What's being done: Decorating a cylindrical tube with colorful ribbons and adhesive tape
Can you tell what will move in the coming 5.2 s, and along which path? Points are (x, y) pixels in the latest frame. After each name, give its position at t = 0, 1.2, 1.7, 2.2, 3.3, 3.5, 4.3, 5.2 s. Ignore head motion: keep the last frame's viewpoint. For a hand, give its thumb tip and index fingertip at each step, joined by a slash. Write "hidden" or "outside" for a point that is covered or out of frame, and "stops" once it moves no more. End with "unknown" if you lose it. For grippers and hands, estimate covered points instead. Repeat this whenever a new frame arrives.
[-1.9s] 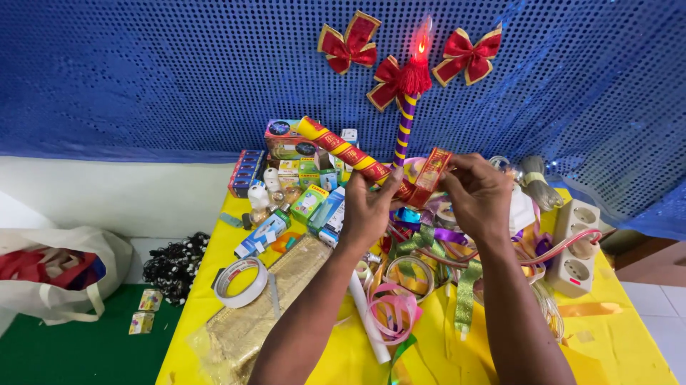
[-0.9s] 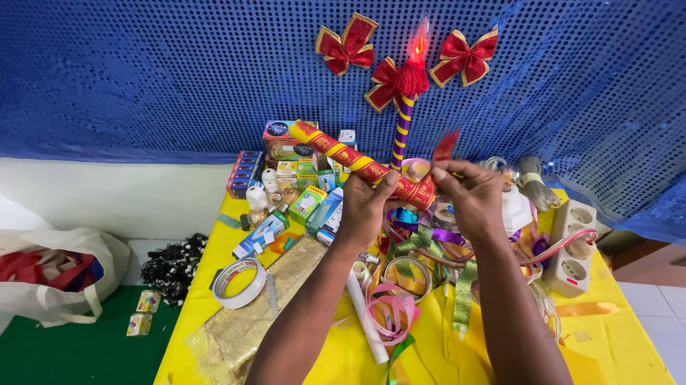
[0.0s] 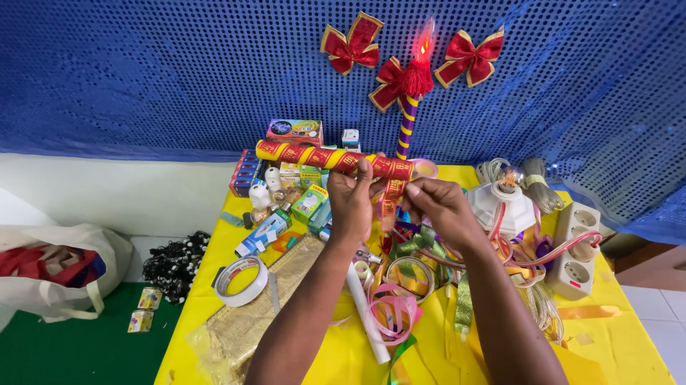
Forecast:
yellow tube wrapped in red ribbon: (334, 159) (337, 162) (348, 161) (357, 161) (349, 138) (343, 139) (335, 142) (347, 153)
left hand: (368, 161)/(363, 156) (369, 171)/(363, 168) (380, 178)/(371, 175) (394, 180)/(392, 172) (399, 175)/(379, 150) (395, 172)/(375, 146) (386, 176)/(374, 144) (399, 190)/(395, 153)
right hand: (413, 188)/(404, 204) (407, 192)/(397, 182) (426, 177)/(417, 182) (417, 182)/(417, 184) (405, 180)/(409, 176) (408, 181)/(409, 180) (411, 188)/(399, 189) (425, 174)/(426, 177)

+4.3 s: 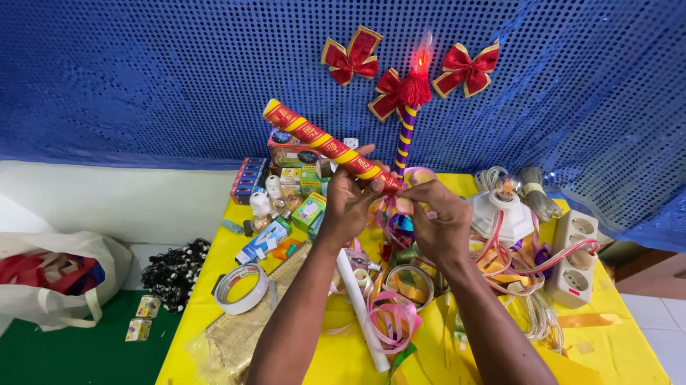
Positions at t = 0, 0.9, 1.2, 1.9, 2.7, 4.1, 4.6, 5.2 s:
yellow tube wrapped in red ribbon: (334, 150) (346, 161) (345, 162) (347, 167) (342, 160) (335, 163) (347, 145) (358, 144)
left hand: (385, 183)/(373, 152) (398, 196)/(393, 161) (398, 198)/(396, 164) (396, 201)/(396, 163) (403, 188)/(395, 172) (392, 192)/(367, 143) (383, 183)/(370, 165) (369, 172)/(373, 152)
right hand: (410, 195)/(398, 196) (423, 181)/(424, 184) (422, 183)/(420, 186) (416, 189)/(414, 192) (419, 184)/(421, 185) (409, 186)/(408, 184) (404, 191)/(396, 196) (392, 199)/(389, 201)

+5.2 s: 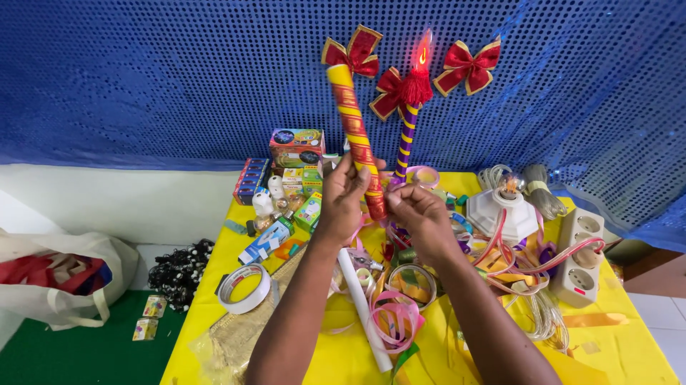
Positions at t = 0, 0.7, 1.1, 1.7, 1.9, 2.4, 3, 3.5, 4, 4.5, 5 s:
yellow tube wrapped in red ribbon: (358, 143) (367, 156) (371, 156) (367, 174) (352, 191) (348, 198) (349, 198) (348, 199) (355, 207) (367, 208) (406, 237)
left hand: (369, 171)/(373, 151) (376, 172)/(383, 156) (377, 175)/(389, 152) (364, 166)/(368, 146) (331, 159)/(340, 145) (327, 163)/(344, 155) (321, 162)/(351, 159) (307, 156)/(342, 157) (333, 155)/(348, 147) (363, 167)/(368, 158) (424, 205)/(432, 193)
right hand: (393, 198)/(390, 200) (388, 211)/(378, 204) (383, 220)/(372, 213) (376, 221)/(370, 212) (368, 227)/(363, 213) (363, 241)/(351, 228) (356, 238)/(352, 229) (348, 245)/(347, 239) (397, 197)/(372, 198) (430, 149)/(394, 157) (482, 106)/(470, 113)

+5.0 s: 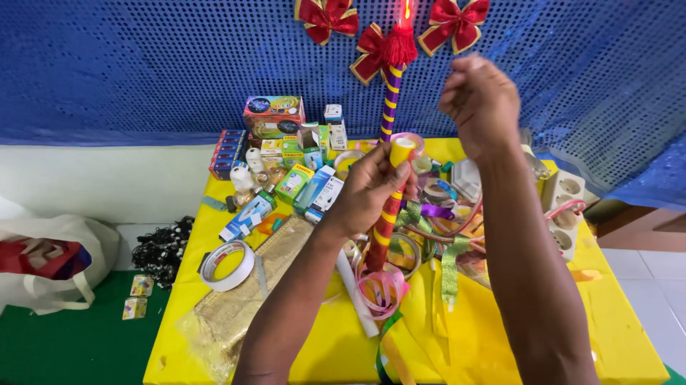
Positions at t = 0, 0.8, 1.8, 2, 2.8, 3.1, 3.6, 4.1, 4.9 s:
yellow tube wrapped in red ribbon: (390, 203) (363, 214) (327, 263) (323, 260) (326, 253) (317, 254) (326, 253) (324, 248) (344, 260)
cream ribbon coil: (349, 251) (349, 251) (349, 251) (349, 251) (349, 251) (349, 251) (349, 251) (353, 238) (416, 242)
left hand: (408, 170)/(416, 157) (384, 175)/(383, 158) (341, 289)/(328, 254) (339, 288)/(323, 256) (338, 283)/(326, 268) (331, 281)/(323, 270) (327, 287)/(325, 277) (325, 285)/(324, 275) (339, 297)/(336, 283)
right hand: (468, 62)/(456, 69) (376, 223)/(371, 223) (414, 279)/(412, 271) (421, 278)/(417, 272) (421, 272)/(418, 273) (422, 272)/(419, 273) (414, 265)/(413, 260) (354, 238)/(349, 231) (434, 245)/(427, 249)

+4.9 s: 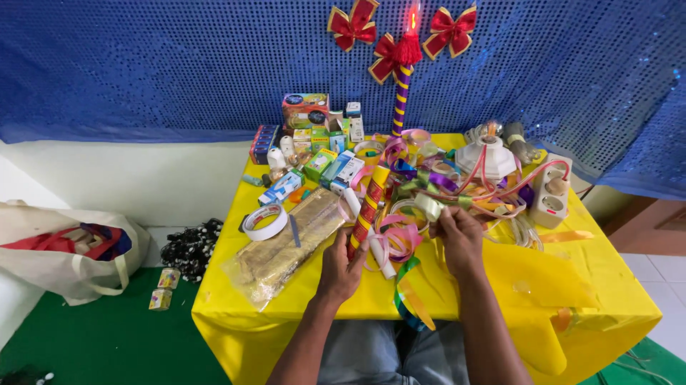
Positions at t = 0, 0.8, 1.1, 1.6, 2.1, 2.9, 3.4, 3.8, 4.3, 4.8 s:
yellow tube wrapped in red ribbon: (368, 212) (381, 219) (387, 223) (387, 225) (393, 227) (392, 228) (377, 217) (355, 209) (347, 208) (340, 207)
cream ribbon coil: (429, 207) (387, 258) (399, 260) (393, 250) (400, 245) (395, 250) (398, 240) (394, 242) (401, 244) (390, 232)
left hand: (365, 240)/(360, 234) (389, 258)/(373, 241) (391, 261)/(377, 243) (387, 256)/(374, 241) (387, 258)/(378, 243) (387, 260)/(379, 243) (376, 252)/(367, 239) (363, 240)/(352, 232) (358, 237)/(347, 229) (353, 235)/(341, 228)
right hand: (444, 211)/(438, 215) (394, 259)/(393, 257) (399, 250)/(400, 254) (407, 243)/(406, 251) (411, 233)/(411, 243) (398, 247)/(399, 252) (417, 235)/(415, 241) (413, 241)/(411, 246) (417, 239)/(415, 247) (415, 247)/(415, 249)

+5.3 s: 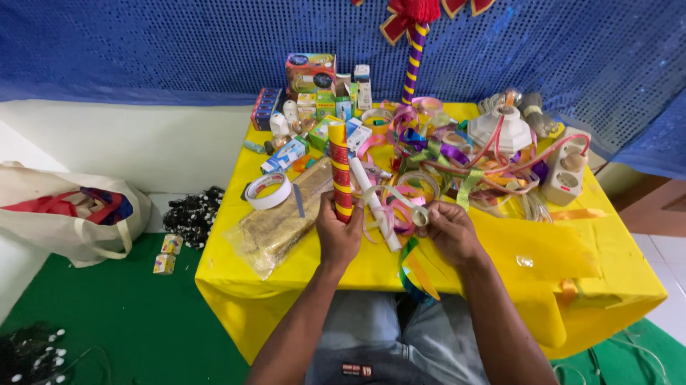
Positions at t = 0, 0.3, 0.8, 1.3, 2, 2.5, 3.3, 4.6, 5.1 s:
yellow tube wrapped in red ribbon: (341, 173) (346, 119) (383, 32) (389, 20) (389, 25) (381, 26) (409, 35) (438, 78) (431, 92)
cream ribbon coil: (414, 212) (412, 158) (448, 49) (445, 32) (434, 58) (419, 63) (460, 56) (456, 63) (443, 89)
left hand: (359, 203)/(348, 198) (375, 154)/(364, 151) (412, 63)/(398, 58) (418, 46)/(406, 45) (419, 64)/(409, 56) (416, 66)/(407, 57) (408, 58)/(418, 55) (442, 90)/(440, 86) (420, 69)/(429, 42)
right hand: (432, 213)/(428, 223) (425, 195)/(426, 182) (467, 79)/(467, 79) (466, 57)/(473, 48) (444, 71)/(445, 60) (431, 85)/(426, 71) (462, 53)/(465, 54) (438, 65)/(444, 67) (425, 96)/(428, 90)

